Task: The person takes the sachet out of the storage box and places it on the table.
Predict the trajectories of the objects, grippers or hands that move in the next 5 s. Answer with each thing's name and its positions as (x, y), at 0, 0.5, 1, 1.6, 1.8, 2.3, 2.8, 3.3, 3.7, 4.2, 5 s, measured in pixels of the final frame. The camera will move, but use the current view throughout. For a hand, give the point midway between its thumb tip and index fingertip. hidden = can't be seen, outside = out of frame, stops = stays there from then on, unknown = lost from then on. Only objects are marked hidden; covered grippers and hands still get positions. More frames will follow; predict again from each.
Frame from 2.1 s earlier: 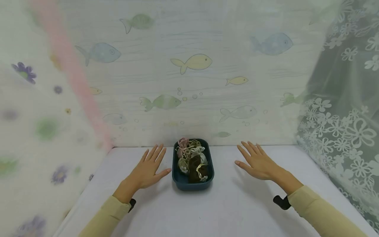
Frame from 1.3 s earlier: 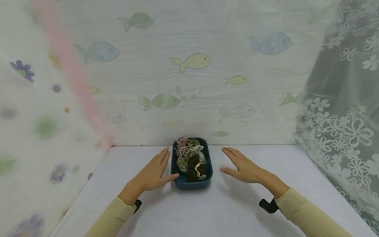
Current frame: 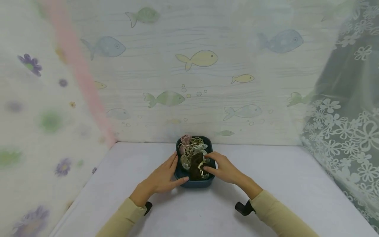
dark brown sachet with white flower: (198, 167) (198, 167) (197, 169) (199, 164) (202, 161) (215, 158) (232, 155) (239, 153) (242, 151) (244, 146) (244, 149)
right hand: (202, 162) (198, 164) (198, 166) (201, 158) (203, 155) (217, 154) (234, 152) (242, 149) (245, 146) (247, 142) (247, 145)

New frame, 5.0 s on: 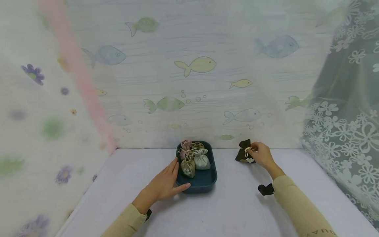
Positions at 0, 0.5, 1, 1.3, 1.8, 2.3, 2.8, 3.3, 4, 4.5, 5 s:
right hand: (247, 149) (250, 150) (252, 154) (248, 156) (233, 160) (223, 160) (213, 160) (204, 161) (190, 161) (187, 163) (188, 166)

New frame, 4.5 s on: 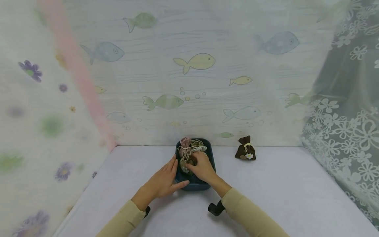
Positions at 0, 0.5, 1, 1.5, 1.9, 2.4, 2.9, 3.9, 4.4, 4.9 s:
beige sachet with white flower: (185, 164) (186, 165) (187, 166) (188, 166) (190, 165) (194, 167) (200, 166) (221, 159) (224, 153) (223, 150)
right hand: (186, 160) (187, 164) (187, 163) (187, 159) (189, 158) (193, 160) (200, 160) (223, 153) (227, 147) (226, 145)

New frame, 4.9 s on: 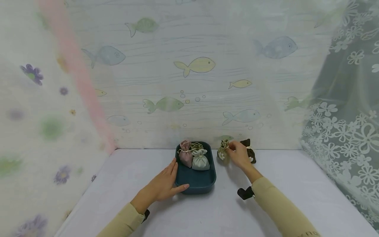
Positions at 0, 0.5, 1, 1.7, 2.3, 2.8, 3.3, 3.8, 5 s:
right hand: (226, 148) (227, 150) (231, 152) (228, 157) (212, 158) (204, 154) (200, 154) (198, 157) (202, 156)

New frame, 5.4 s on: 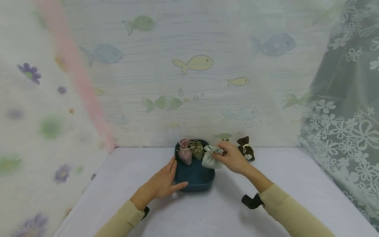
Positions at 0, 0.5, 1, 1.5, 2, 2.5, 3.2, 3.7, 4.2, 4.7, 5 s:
pale blue-white sachet: (212, 157) (225, 158) (236, 158) stops
right hand: (210, 154) (224, 155) (236, 155) (238, 156) (236, 157) (242, 157) (239, 158) (215, 155) (203, 149) (199, 145) (198, 146)

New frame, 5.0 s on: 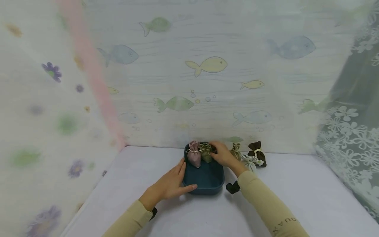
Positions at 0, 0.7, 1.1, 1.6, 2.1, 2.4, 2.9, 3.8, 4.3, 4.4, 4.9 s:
olive green sachet: (206, 152) (206, 155) (207, 157) (209, 159) (216, 160) (228, 162) (249, 169) (268, 173) (266, 175) stops
right hand: (207, 148) (206, 151) (207, 152) (208, 152) (214, 154) (226, 156) (248, 164) (268, 166) (266, 169) (266, 170) (271, 176)

